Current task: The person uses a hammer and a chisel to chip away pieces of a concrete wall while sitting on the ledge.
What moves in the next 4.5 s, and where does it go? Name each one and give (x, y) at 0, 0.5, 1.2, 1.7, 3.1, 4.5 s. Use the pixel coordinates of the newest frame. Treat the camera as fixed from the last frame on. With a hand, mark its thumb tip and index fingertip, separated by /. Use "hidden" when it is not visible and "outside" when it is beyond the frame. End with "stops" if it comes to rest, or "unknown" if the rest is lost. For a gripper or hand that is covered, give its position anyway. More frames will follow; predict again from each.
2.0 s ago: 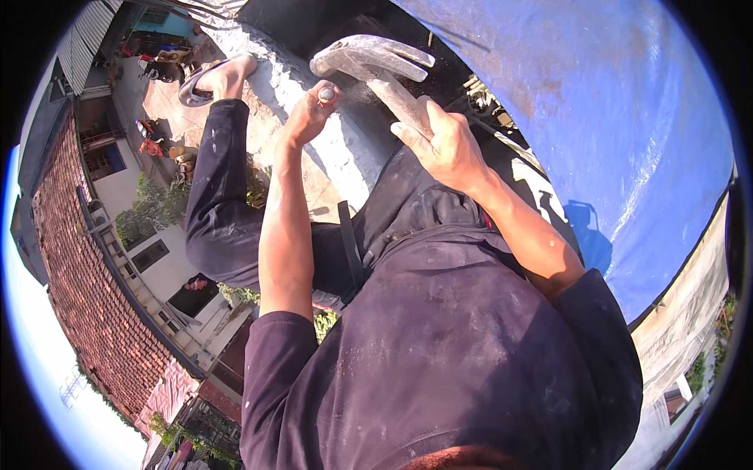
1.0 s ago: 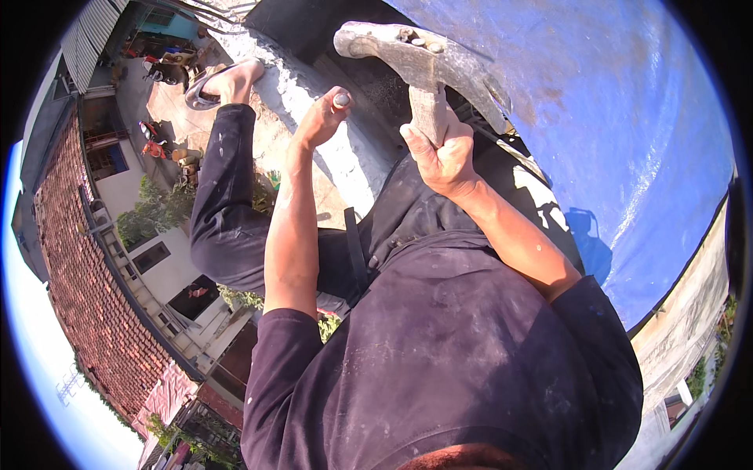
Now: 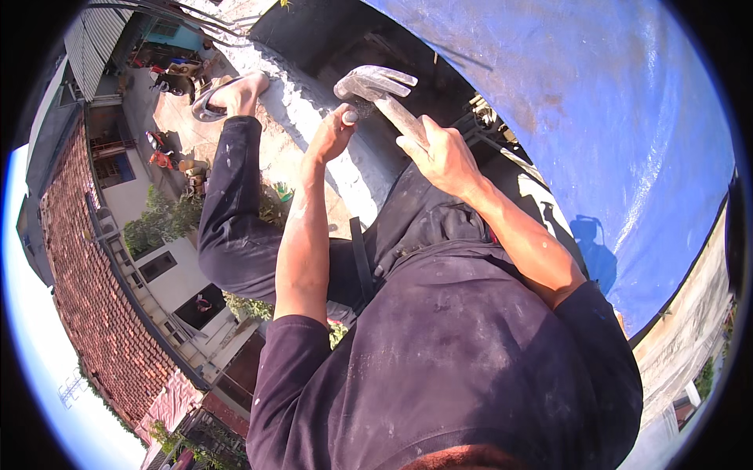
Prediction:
claw hammer with wooden handle: (398, 114) (430, 140) (460, 149) (477, 141) (415, 96) (398, 72)
chisel with red-orange handle: (348, 119) (355, 121) (375, 125) (364, 113) (305, 79) (297, 77)
left hand: (355, 121)/(357, 112) (357, 127)/(361, 119) (385, 123)/(372, 119) (376, 114)/(369, 110) (329, 71)/(320, 86) (323, 65)/(314, 80)
right hand: (400, 137)/(419, 133) (410, 154)/(413, 131) (447, 165)/(458, 159) (462, 162)/(472, 162) (407, 113)/(426, 119) (383, 84)/(404, 94)

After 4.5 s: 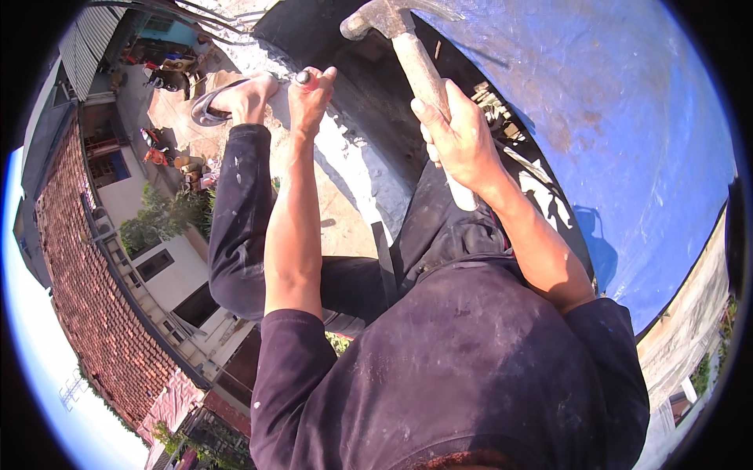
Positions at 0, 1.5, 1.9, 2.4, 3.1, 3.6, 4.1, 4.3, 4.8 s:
claw hammer with wooden handle: (428, 88) (421, 73) (408, 87) (406, 77) (456, 32) (476, 26) (462, 34) (407, 101) (451, 49)
chisel with red-orange handle: (305, 82) (349, 82) (352, 82) (352, 86) (354, 85) (356, 89) (354, 89) (362, 89) (368, 89)
left hand: (334, 69)/(324, 85) (369, 81)/(355, 91) (369, 85)/(353, 96) (371, 89)/(356, 96) (374, 89)/(357, 98) (374, 93)/(357, 101) (375, 91)/(357, 102) (375, 93)/(360, 100) (386, 94)/(366, 98)
right hand: (413, 102)/(432, 112) (417, 65)/(430, 78) (397, 97)/(417, 106) (399, 86)/(417, 93) (413, 57)/(428, 68) (449, 26)/(443, 40) (432, 8)/(439, 31) (398, 98)/(413, 106) (425, 67)/(437, 71)

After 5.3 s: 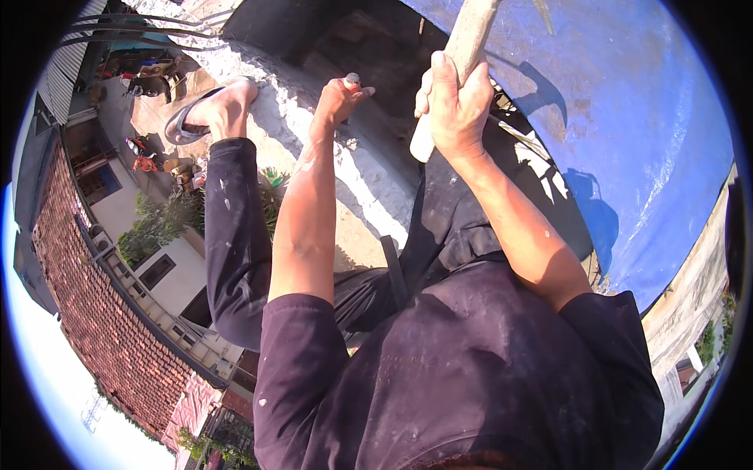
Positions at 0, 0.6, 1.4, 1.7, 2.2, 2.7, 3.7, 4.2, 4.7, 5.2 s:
claw hammer with wooden handle: (467, 45) (391, 111) (399, 112) (493, 127) (520, 197) (509, 192) (512, 136) (524, 184) (513, 174) (486, 127)
chisel with red-orange handle: (352, 85) (350, 95) (359, 97) (343, 87) (120, 89) (232, 311) hidden hidden hidden (160, 188)
left hand: (374, 91)/(355, 97) (368, 103)/(357, 99) (370, 105)/(356, 103) (367, 79)/(359, 82) (137, 68)/(143, 86) (237, 292)/(247, 300) (391, 310)/(394, 316) (295, 303)/(298, 310) (261, 321)/(262, 329) (180, 186)/(175, 188)
right hand: (426, 68)/(436, 77) (391, 125)/(410, 127) (395, 125)/(415, 128) (484, 146)/(492, 150) (515, 213)/(523, 213) (501, 201)/(502, 200) (508, 148)/(509, 148) (518, 194)/(521, 191) (507, 183)/(512, 182) (485, 141)/(495, 141)

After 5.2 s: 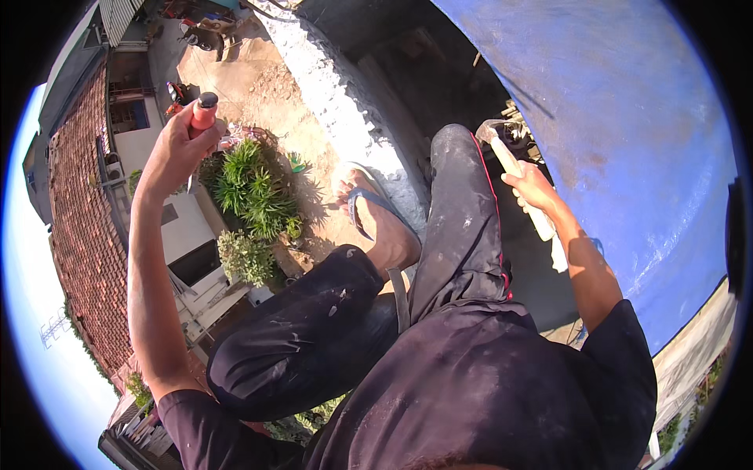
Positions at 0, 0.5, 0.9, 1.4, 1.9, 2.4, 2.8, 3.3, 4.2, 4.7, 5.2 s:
claw hammer with wooden handle: (508, 162) (487, 134) (461, 148) (477, 122) (477, 108) (483, 97) (480, 109) (489, 80) (476, 69) (473, 96) (477, 76)
chisel with red-orange handle: (201, 122) (349, 37) (370, 69) (375, 90) (395, 88) (369, 70) (389, 80) (381, 68) (371, 70) stops
left hand: (220, 126)/(214, 127) (363, 51)/(358, 52) (379, 80)/(381, 76) (379, 102)/(385, 99) (394, 104)/(395, 102) (377, 85)/(379, 82) (392, 91)/(390, 90) (400, 80)/(383, 79) (393, 83)/(376, 83) (391, 78)/(376, 85) (394, 75)/(379, 83)
right hand: (505, 175)/(513, 177) (480, 151)/(495, 158) (450, 168)/(461, 173) (463, 141)/(475, 151) (449, 139)/(462, 139) (462, 122)/(469, 134) (460, 128)/(466, 142) (467, 97)/(474, 116) (447, 94)/(457, 100) (457, 108)/(464, 126) (461, 92)/(470, 112)

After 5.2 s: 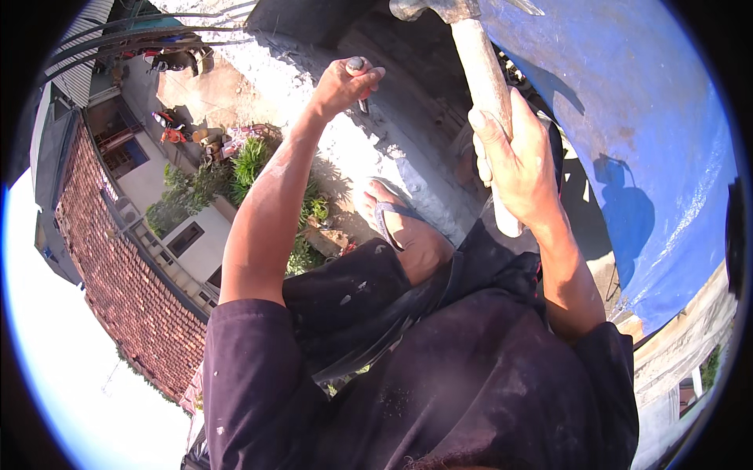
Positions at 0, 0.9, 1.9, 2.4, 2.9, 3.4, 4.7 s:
claw hammer with wooden handle: (485, 80) (442, 98) (471, 81) (489, 63) (445, 101) (417, 115) (420, 95)
chisel with red-orange handle: (358, 73) (342, 82) (371, 82) (368, 81) (371, 82) (361, 93) (376, 89)
left hand: (383, 71)/(369, 84) (368, 80)/(364, 90) (395, 80)/(377, 91) (392, 88)/(374, 93) (391, 90)/(377, 95) (382, 95)/(372, 93) (386, 101)/(377, 95)
right hand: (470, 111)/(483, 123) (434, 124)/(455, 126) (460, 106)/(480, 117) (456, 92)/(470, 99) (429, 128)/(445, 123) (422, 140)/(439, 134) (417, 120)/(436, 118)

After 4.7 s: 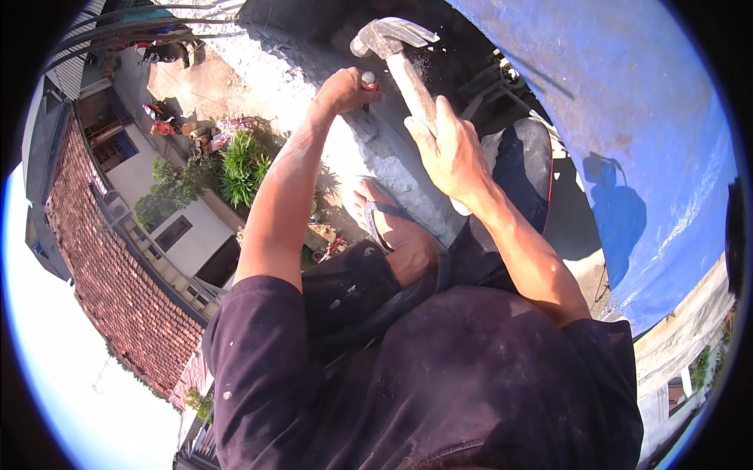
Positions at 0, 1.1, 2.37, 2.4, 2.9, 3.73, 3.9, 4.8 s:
claw hammer with wooden handle: (415, 94) (464, 57) (462, 75) (462, 73) (488, 57) (411, 111) (418, 99) (410, 117)
chisel with red-orange handle: (368, 85) (376, 80) (361, 71) (359, 71) (377, 72) (369, 82) (361, 87) (366, 90)
left hand: (379, 97)/(370, 91) (386, 92)/(378, 90) (372, 83)/(363, 80) (372, 83)/(364, 81) (381, 82)/(369, 79) (375, 91)/(371, 82) (369, 95)/(368, 88) (370, 98)/(364, 89)
right hand: (411, 120)/(430, 118) (437, 81)/(453, 94) (447, 97)/(465, 112) (448, 95)/(466, 111) (463, 72)/(473, 90) (410, 129)/(427, 126) (418, 124)/(437, 123) (415, 140)/(431, 137)

